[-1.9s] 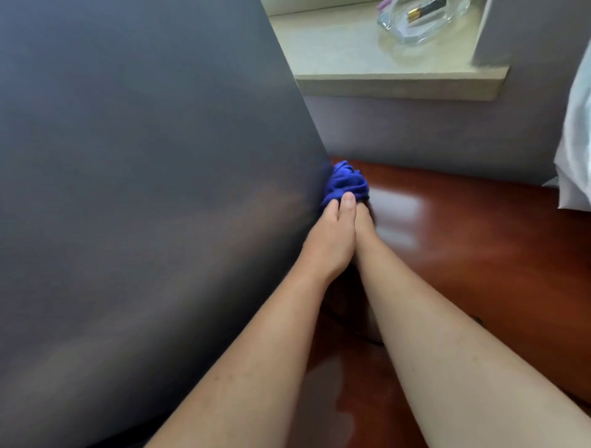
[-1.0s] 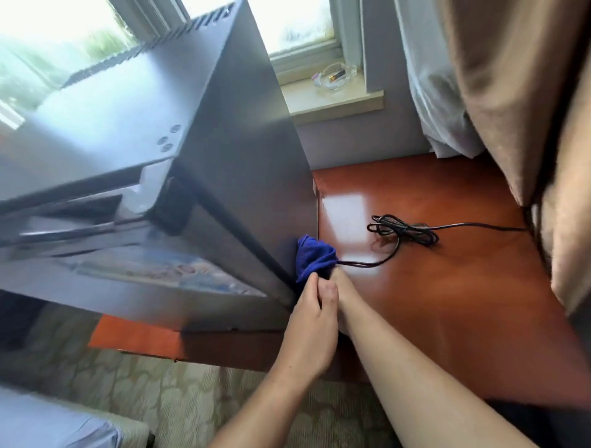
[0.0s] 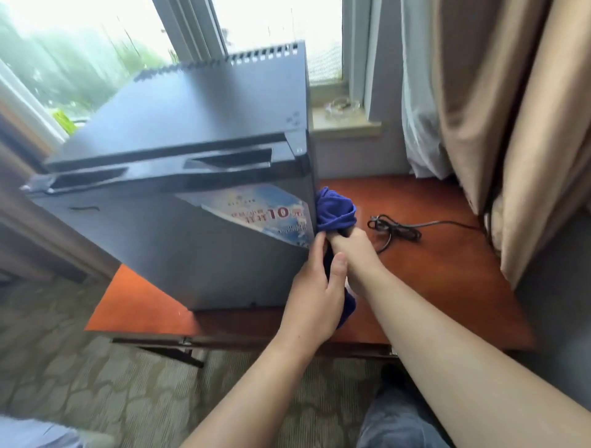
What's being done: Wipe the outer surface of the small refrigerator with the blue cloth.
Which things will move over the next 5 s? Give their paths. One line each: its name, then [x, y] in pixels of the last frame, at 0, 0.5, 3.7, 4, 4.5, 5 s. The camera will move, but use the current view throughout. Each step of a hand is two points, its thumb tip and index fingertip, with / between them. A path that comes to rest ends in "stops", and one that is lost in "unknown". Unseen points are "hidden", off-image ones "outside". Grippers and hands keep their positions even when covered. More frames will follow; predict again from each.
blue cloth: [335, 212] [337, 275] [285, 94] [239, 105] [190, 85] [170, 87]
left hand: [340, 254]/[332, 228] [339, 300]/[331, 286] [264, 69]/[256, 80] [196, 123]/[191, 93] [107, 111]/[110, 81] [106, 104]/[120, 77]
right hand: [320, 229]/[318, 235] [328, 282]/[325, 288] [270, 109]/[247, 96] [222, 122]/[193, 110] [116, 108]/[101, 110] [108, 101]/[107, 98]

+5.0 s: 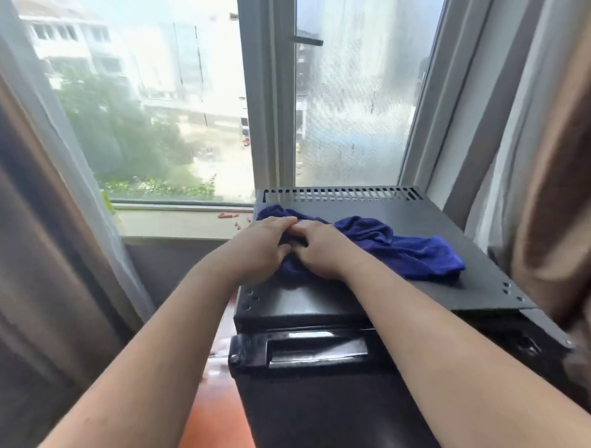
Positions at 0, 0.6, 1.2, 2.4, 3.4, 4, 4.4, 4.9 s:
blue cloth: [362, 240] [333, 269] [321, 274] [277, 252] [236, 294] [230, 287] [254, 224] [259, 227]
left hand: [287, 246]/[295, 218] [277, 300]/[291, 261] [277, 280]/[279, 236] [245, 263]/[266, 236] [230, 281]/[233, 279] [236, 259]/[237, 267] [253, 218]/[254, 217] [254, 227]/[255, 223]
right hand: [292, 243]/[278, 235] [288, 280]/[316, 248] [291, 279]/[311, 254] [256, 263]/[286, 251] [226, 324]/[226, 312] [233, 302]/[237, 295] [242, 241]/[246, 231] [243, 243]/[249, 236]

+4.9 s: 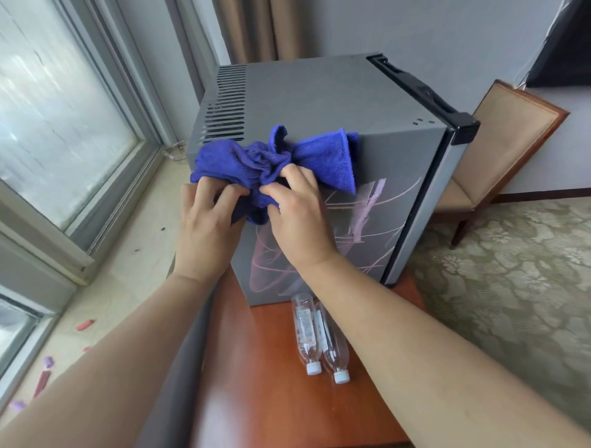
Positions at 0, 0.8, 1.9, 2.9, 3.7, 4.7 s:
blue cloth: [268, 166] [426, 164] [260, 199] [336, 210] [290, 221] [293, 241]
left hand: [235, 199]/[236, 191] [385, 193]/[398, 181] [250, 223]/[243, 214] [296, 231]/[302, 226] [283, 242]/[279, 235] [260, 264]/[271, 249]
right hand: [280, 199]/[269, 191] [427, 194]/[418, 182] [280, 222]/[273, 213] [332, 235]/[328, 224] [309, 241]/[302, 235] [297, 264]/[288, 255]

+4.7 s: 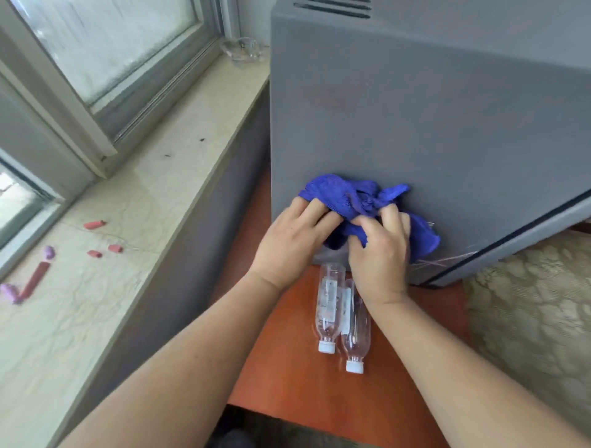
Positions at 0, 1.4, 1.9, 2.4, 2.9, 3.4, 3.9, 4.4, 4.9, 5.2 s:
blue cloth: [362, 205] [426, 253] [295, 228] [355, 232] [434, 261] [347, 253] [310, 251] [362, 265] [403, 275] [352, 271]
left hand: [311, 220]/[331, 207] [387, 265]/[403, 258] [268, 236]/[281, 228] [339, 248]/[350, 236] [403, 272]/[421, 264] [321, 262]/[338, 256] [293, 262]/[303, 251] [347, 283]/[356, 267] [380, 290]/[389, 283] [322, 282]/[333, 277]
right hand: [355, 235]/[348, 221] [422, 278]/[417, 265] [303, 249]/[295, 240] [375, 255]/[366, 252] [441, 283]/[431, 272] [352, 275]/[345, 259] [322, 271]/[312, 258] [379, 286]/[372, 271] [412, 288]/[410, 276] [352, 280]/[353, 280]

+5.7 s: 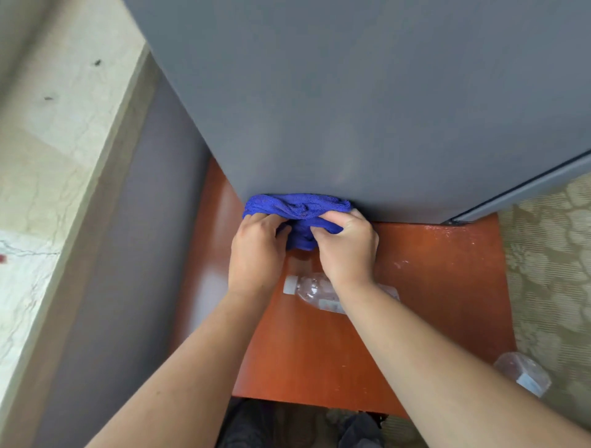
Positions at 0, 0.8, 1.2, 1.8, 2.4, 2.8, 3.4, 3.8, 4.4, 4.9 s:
blue cloth: [300, 214] [414, 219] [289, 217] [310, 209] outside hidden hidden hidden hidden hidden
left hand: [278, 231]/[285, 227] [393, 240]/[401, 234] [267, 234]/[278, 226] [290, 222]/[294, 226] [578, 131]/[571, 139] unknown
right hand: [321, 227]/[315, 210] [431, 226]/[433, 220] [302, 223]/[305, 215] [328, 220]/[329, 220] outside unknown

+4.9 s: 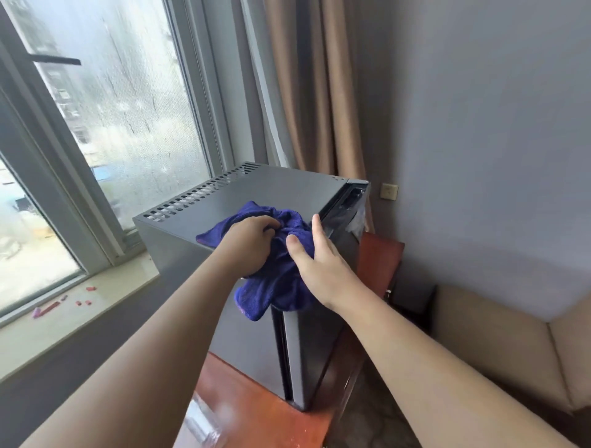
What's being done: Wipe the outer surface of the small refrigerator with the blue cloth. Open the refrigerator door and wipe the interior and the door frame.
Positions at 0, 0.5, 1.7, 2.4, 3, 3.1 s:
blue cloth: [271, 257] [280, 251] [312, 211] [375, 223] [392, 228] [394, 229]
mini refrigerator door: [319, 319] [319, 319] [322, 312] [416, 312] [430, 282] [430, 283]
left hand: [274, 226]/[281, 226] [311, 246]/[304, 215] [321, 222]/[322, 208] [384, 218]/[377, 210] [379, 224]/[368, 211] [380, 224]/[370, 209]
right hand: [288, 238]/[309, 215] [348, 215]/[340, 210] [322, 255]/[329, 267] [399, 237]/[409, 202] [421, 229]/[422, 192] [425, 233]/[423, 193]

